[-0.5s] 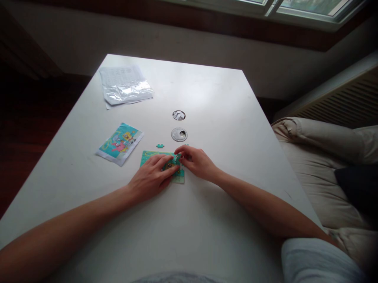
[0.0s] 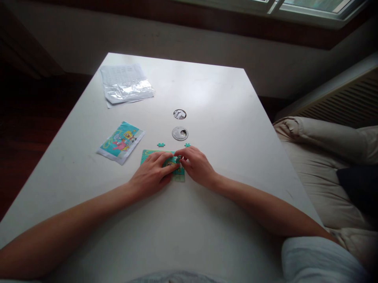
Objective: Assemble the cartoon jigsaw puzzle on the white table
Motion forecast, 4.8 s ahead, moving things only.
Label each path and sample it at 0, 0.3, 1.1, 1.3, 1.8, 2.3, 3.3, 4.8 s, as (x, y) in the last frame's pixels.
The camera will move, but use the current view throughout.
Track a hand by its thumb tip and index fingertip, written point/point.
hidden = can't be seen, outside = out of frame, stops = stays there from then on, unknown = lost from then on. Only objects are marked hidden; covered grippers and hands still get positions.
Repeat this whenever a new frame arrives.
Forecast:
cartoon jigsaw puzzle: (163, 166) (161, 164) (158, 163) (158, 163) (158, 163) (157, 163) (154, 163) (153, 173)
teal jigsaw piece: (161, 145) (161, 145) (161, 145) (161, 145) (161, 145) (161, 145) (161, 145) (175, 156)
teal jigsaw piece: (178, 159) (179, 157) (177, 158) (178, 160) (186, 164) stops
left hand: (170, 174)/(180, 166) (169, 171)/(178, 164) (169, 168)/(173, 166) (169, 168)/(177, 164) (169, 171)/(179, 166) (170, 173)/(178, 168) (167, 171)/(175, 167) (168, 162)/(174, 154)
right hand: (182, 158)/(175, 157) (183, 157)/(178, 153) (180, 161)/(176, 160) (179, 161)/(175, 160) (182, 153)/(179, 149) (186, 149)/(182, 146) (188, 164)/(186, 162) (182, 152)/(181, 150)

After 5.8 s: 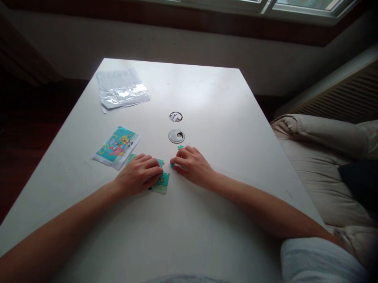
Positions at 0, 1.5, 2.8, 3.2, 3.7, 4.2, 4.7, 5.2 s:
cartoon jigsaw puzzle: (148, 174) (154, 168) (154, 168) (154, 168) (154, 168) (150, 165) (151, 166) (155, 171)
teal jigsaw piece: (182, 168) (182, 168) (182, 168) (182, 168) (182, 168) (183, 167) (180, 166) (176, 158)
left hand: (159, 175)/(162, 174) (162, 173)/(170, 169) (165, 175)/(172, 168) (164, 175)/(172, 168) (168, 182)/(174, 166) (166, 178)/(171, 163) (166, 179)/(172, 164) (169, 185)/(176, 169)
right hand: (175, 166)/(172, 164) (177, 160)/(177, 160) (173, 160)/(175, 159) (174, 162)/(176, 160) (190, 145)/(186, 145) (185, 170)/(183, 167) (185, 169)/(183, 168) (178, 159)/(176, 160)

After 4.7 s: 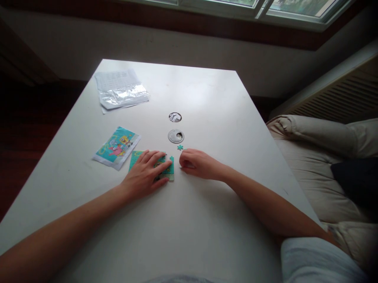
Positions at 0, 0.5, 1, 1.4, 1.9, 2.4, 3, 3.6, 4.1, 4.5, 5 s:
teal jigsaw piece: (181, 165) (176, 157) (176, 158) (176, 159) (175, 154) (177, 154) (178, 155) (178, 155) (178, 155) (178, 155) hidden
teal jigsaw piece: (180, 147) (180, 147) (180, 147) (180, 147) (180, 147) (180, 147) (180, 147) (180, 147) (181, 148) (183, 150) (174, 159)
right hand: (185, 168)/(183, 168) (178, 159)/(176, 159) (177, 157)/(177, 159) (180, 154)/(178, 154) (190, 151)/(189, 147) (187, 152)/(186, 152) (187, 148)/(183, 146) (188, 146)/(185, 145) (184, 150)/(181, 147) (186, 150)/(186, 150) (177, 161)/(177, 161)

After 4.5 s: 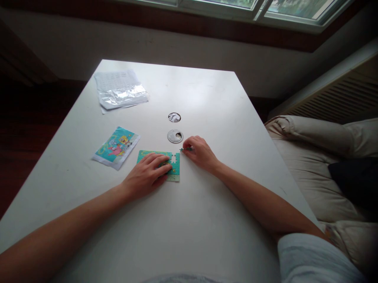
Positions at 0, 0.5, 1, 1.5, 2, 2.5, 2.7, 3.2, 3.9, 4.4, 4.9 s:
teal jigsaw piece: (182, 150) (174, 159) (175, 158) (175, 159) (175, 160) hidden hidden hidden hidden hidden hidden
right hand: (185, 150)/(185, 149) (176, 161)/(176, 161) (178, 158)/(177, 159) (176, 158)/(176, 161) (183, 153)/(180, 154) (198, 144)/(194, 144) (194, 149)/(189, 147) (193, 153)/(191, 152) (194, 144)/(194, 143) (197, 145)/(194, 142) (195, 148)/(192, 144)

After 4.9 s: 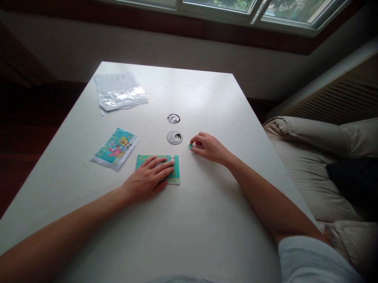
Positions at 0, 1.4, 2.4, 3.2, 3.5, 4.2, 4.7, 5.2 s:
cartoon jigsaw puzzle: (157, 170) (157, 170) (149, 168) stops
teal jigsaw piece: (191, 146) (156, 145) (167, 151) (167, 152) stops
right hand: (194, 149)/(191, 145) (167, 150)/(164, 147) (170, 151)/(168, 153) (168, 151)/(168, 152) (168, 152)/(168, 153) (168, 152)/(168, 153) (168, 148)/(168, 148) (167, 146)/(168, 147)

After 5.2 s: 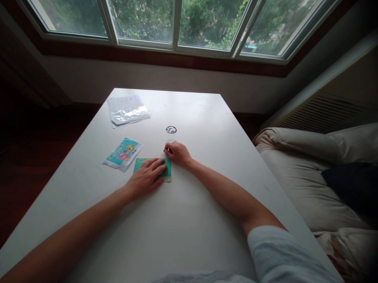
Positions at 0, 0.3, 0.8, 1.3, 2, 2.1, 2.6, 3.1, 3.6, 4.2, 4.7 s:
cartoon jigsaw puzzle: (152, 170) (152, 170) (152, 170) (161, 164) (162, 164) (163, 165) (172, 161) (172, 162) (168, 161) stops
left hand: (163, 178)/(168, 168) (163, 173)/(167, 161) (160, 165)/(164, 154) (158, 164)/(160, 154) (157, 167)/(163, 153) (154, 164)/(160, 153) (168, 174)/(167, 156) (166, 172)/(168, 156) (161, 166)/(166, 156) (163, 169)/(163, 153) (164, 172)/(165, 155)
right hand: (165, 150)/(166, 151) (167, 148)/(167, 150) (165, 169)/(162, 154) (172, 174)/(168, 158) (167, 184)/(164, 164) (169, 184)/(166, 164) (176, 184)/(172, 164) (168, 173)/(168, 154) (171, 173)/(171, 154) stops

